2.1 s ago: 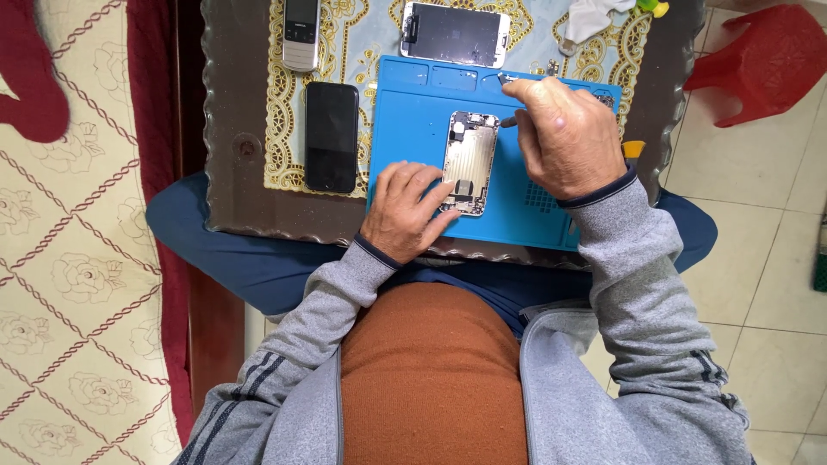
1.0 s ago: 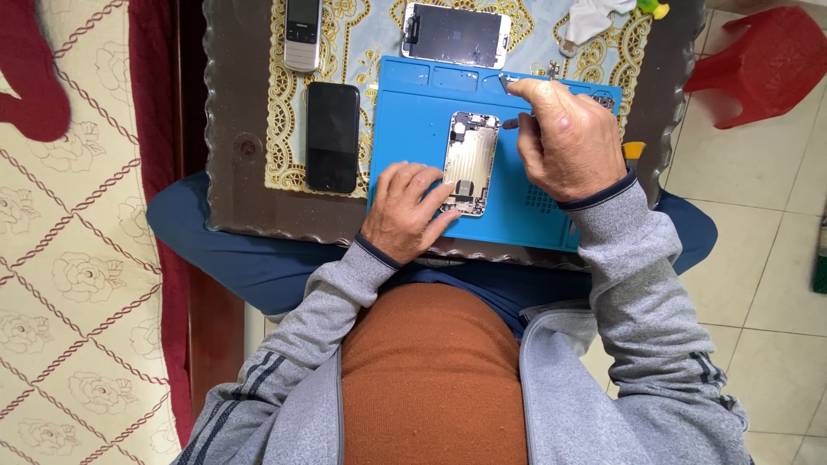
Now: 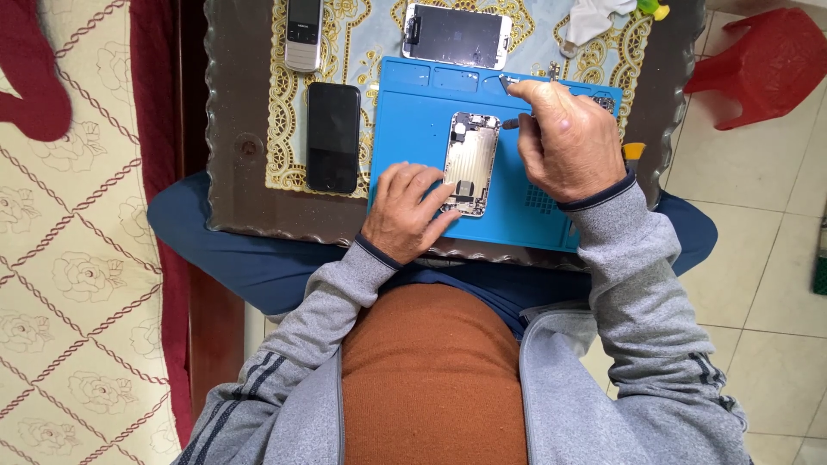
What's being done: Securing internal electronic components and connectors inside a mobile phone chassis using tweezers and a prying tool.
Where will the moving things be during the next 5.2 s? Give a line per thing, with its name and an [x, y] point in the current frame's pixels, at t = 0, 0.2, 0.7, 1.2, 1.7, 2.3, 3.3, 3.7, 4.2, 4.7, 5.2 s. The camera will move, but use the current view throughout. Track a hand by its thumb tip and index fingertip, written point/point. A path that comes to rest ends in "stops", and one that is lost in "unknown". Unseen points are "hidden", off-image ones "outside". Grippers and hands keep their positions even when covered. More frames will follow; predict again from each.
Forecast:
copper precision screwdriver: [514, 123] [515, 124] [515, 122] [515, 123] [514, 123] [514, 122] [513, 122] [516, 121] [530, 119] [507, 170] [507, 170]
right hand: [534, 114]/[517, 87] [533, 115]/[517, 87] [534, 113]/[517, 87] [534, 114]/[517, 89] [534, 116]/[517, 89] [532, 113]/[515, 89] [531, 110]/[517, 81] [537, 117]/[519, 85] [550, 133]/[534, 120] [516, 201]/[523, 182] [572, 191]/[582, 166]

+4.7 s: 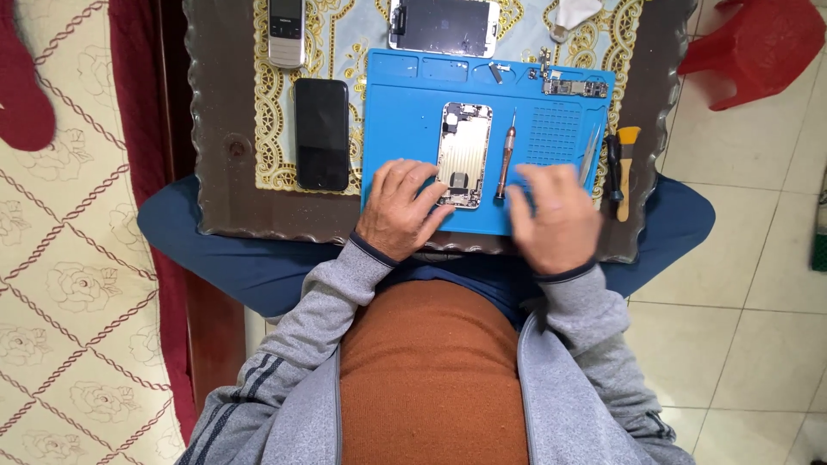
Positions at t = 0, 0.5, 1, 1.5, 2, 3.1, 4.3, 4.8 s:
metal tweezers: [589, 155] [589, 155] [571, 155] [512, 125] [503, 123] stops
right hand: [513, 189]/[519, 170] [570, 177]/[580, 150] [576, 172]/[569, 137] [531, 121]/[526, 120] [529, 109]/[520, 114] [532, 111]/[520, 117] [527, 112]/[516, 109] [523, 117]/[515, 111]

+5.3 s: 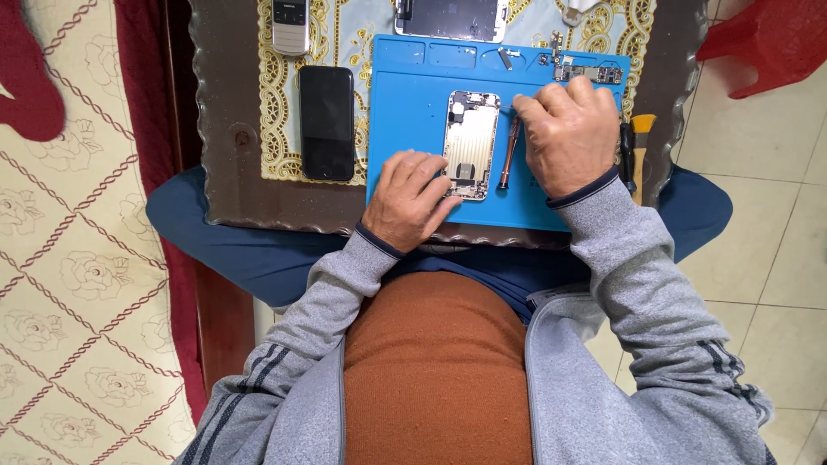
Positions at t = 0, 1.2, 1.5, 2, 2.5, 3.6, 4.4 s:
copper precision screwdriver: [510, 147] [510, 147] [537, 138] [556, 101] [533, 107] [516, 99] [515, 101]
metal tweezers: [509, 112] [567, 125] [567, 125] [567, 125] hidden hidden hidden
right hand: [532, 99]/[522, 97] [558, 147]/[544, 138] [528, 167]/[508, 176] [563, 103]/[579, 86] [540, 108]/[560, 94] [525, 80]/[529, 80] [535, 86]/[515, 64]

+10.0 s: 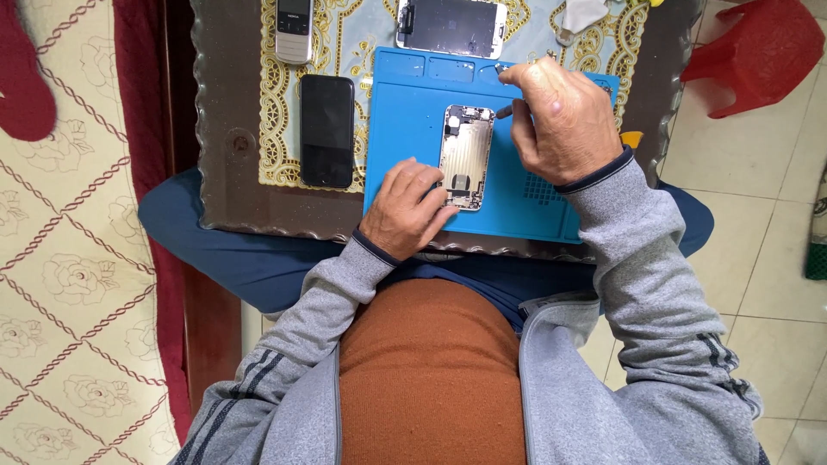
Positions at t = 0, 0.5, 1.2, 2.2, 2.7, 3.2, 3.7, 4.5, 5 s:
open silver phone chassis: [465, 158] [465, 158] [465, 158] [465, 158] [465, 158] [463, 154] [471, 156] [485, 161] [493, 169]
copper precision screwdriver: [508, 111] [512, 109] [512, 111] [529, 152] [561, 150] stops
left hand: [454, 204]/[442, 194] [454, 204]/[443, 194] [454, 204]/[442, 195] [453, 203]/[448, 195] [451, 201]/[451, 193] [442, 198]/[442, 192] [440, 170]/[443, 162] [466, 187]/[456, 163] [457, 192]/[455, 173]
right hand: [527, 101]/[507, 77] [530, 103]/[509, 72] [525, 102]/[510, 76] [529, 170]/[524, 160] [465, 209]/[466, 205] [460, 200]/[466, 204] [471, 212]/[473, 212] [459, 217]/[464, 216] [448, 217]/[456, 216]

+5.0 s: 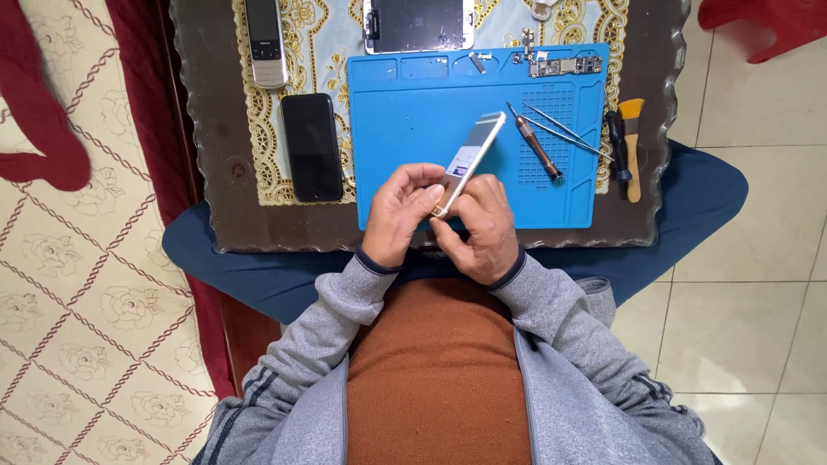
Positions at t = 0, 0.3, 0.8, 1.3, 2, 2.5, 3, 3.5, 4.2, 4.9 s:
open silver phone chassis: [469, 163] [458, 160] [432, 171] [440, 174] [437, 171] [441, 175] [444, 173] stops
metal tweezers: [566, 132] [566, 132] [566, 132] [566, 132] [566, 132] [532, 121] [481, 137] [456, 139] stops
left hand: [441, 188]/[440, 168] [414, 183]/[432, 182] [422, 184]/[432, 167] [416, 154]/[442, 137] [392, 133]/[451, 130] [392, 138]/[433, 108] [395, 139]/[433, 108] [400, 142]/[435, 109] [402, 144]/[435, 111] [409, 143]/[438, 115]
right hand: [429, 218]/[439, 215] [416, 214]/[435, 217] [427, 226]/[443, 227] [447, 227]/[466, 225] [510, 159]/[517, 149] [548, 131]/[552, 122] [493, 145]/[489, 134] [471, 146]/[469, 138] stops

